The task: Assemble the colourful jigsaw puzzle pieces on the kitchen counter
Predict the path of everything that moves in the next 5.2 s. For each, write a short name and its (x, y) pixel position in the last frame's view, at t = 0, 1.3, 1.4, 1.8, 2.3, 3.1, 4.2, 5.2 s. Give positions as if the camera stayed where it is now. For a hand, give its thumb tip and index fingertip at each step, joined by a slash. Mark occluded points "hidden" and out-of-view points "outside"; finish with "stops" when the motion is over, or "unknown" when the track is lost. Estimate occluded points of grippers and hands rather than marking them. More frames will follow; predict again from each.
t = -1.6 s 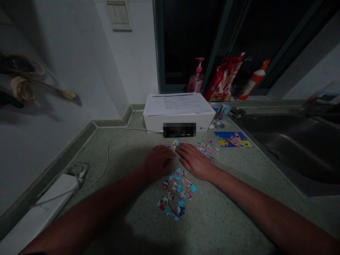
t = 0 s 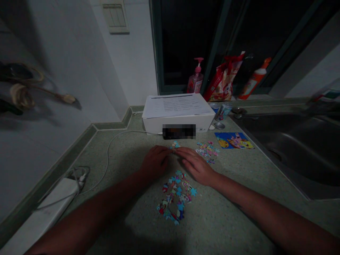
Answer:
left hand: (166, 157)/(174, 152) (163, 155)/(168, 149) (164, 156)/(169, 150) (169, 158)/(176, 152) (170, 161)/(175, 152) (172, 162)/(177, 161) (175, 166)/(178, 165) (175, 167)/(177, 166)
right hand: (183, 161)/(172, 151) (182, 166)/(176, 166) (182, 167)/(177, 169) (180, 172)/(176, 174) (180, 172)/(176, 174) (180, 163)/(177, 159) (180, 166)/(176, 162) (177, 168)/(175, 163)

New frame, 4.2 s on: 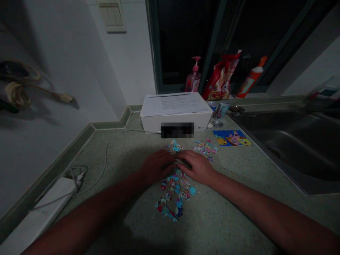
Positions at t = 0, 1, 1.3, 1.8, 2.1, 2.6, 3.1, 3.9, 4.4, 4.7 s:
left hand: (174, 165)/(176, 163) (174, 165)/(176, 164) (174, 166)/(176, 165) (172, 164)/(173, 164) (168, 163)/(169, 163) (167, 164)/(170, 165) (171, 166)/(173, 167) (168, 156)/(172, 151) (165, 157)/(168, 155) (167, 158)/(170, 154)

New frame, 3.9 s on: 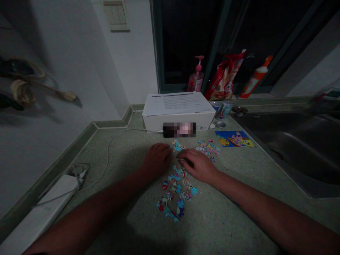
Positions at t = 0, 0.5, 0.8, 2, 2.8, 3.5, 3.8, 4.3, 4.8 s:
left hand: (169, 155)/(173, 151) (166, 157)/(169, 154) (168, 157)/(172, 154) (163, 152)/(169, 147) (167, 155)/(170, 152) (162, 152)/(167, 149) (163, 152)/(168, 151) (163, 156)/(169, 153) (163, 157)/(169, 152)

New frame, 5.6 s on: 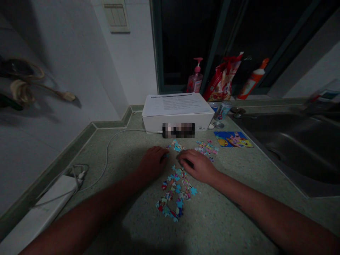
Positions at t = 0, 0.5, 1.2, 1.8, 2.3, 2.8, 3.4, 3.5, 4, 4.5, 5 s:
blue jigsaw piece: (166, 156) (168, 157) (174, 158) (194, 150) hidden hidden hidden hidden hidden hidden hidden
left hand: (164, 156)/(170, 154) (165, 158)/(172, 156) (167, 159)/(173, 159) (166, 159)/(172, 161) (166, 161)/(174, 162) (164, 158)/(171, 158) (168, 159)/(171, 150) (167, 158)/(171, 151) (165, 155)/(168, 156) (168, 158)/(169, 158) (166, 156)/(170, 155)
right hand: (183, 161)/(178, 162) (182, 161)/(177, 162) (178, 167)/(171, 163) (195, 158)/(192, 157) (183, 164)/(176, 162) (180, 167)/(174, 165) (191, 156)/(189, 156) (192, 155)/(191, 155) (186, 160)/(184, 160) stops

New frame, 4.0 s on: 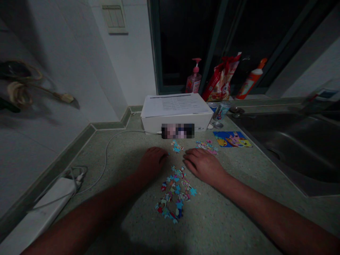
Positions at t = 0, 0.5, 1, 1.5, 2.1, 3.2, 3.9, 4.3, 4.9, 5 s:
left hand: (164, 156)/(167, 156) (167, 159)/(169, 159) (165, 157)/(169, 156) (165, 158)/(170, 155) (165, 157)/(169, 156) (172, 162)/(175, 161) (168, 160)/(176, 159) stops
right hand: (186, 160)/(183, 160) (184, 162)/(182, 161) (184, 162)/(182, 162) (184, 162)/(181, 162) (183, 163)/(179, 163) (178, 169)/(172, 169) (204, 146)/(199, 146) (187, 155)/(183, 151) stops

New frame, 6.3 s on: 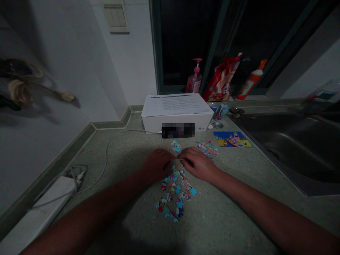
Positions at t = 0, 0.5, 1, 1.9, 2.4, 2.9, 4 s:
turquoise jigsaw piece: (177, 149) (177, 149) (176, 149) (172, 153) stops
left hand: (169, 161)/(176, 161) (169, 161)/(176, 162) (169, 162)/(174, 161) (167, 157)/(169, 153) (166, 157)/(169, 157) (165, 156)/(168, 157) (165, 156)/(170, 153)
right hand: (183, 160)/(177, 161) (180, 151)/(173, 148) (178, 150)/(173, 149) (177, 155)/(169, 154) (175, 157)/(171, 157) (173, 157)/(172, 156) (176, 155)/(173, 152)

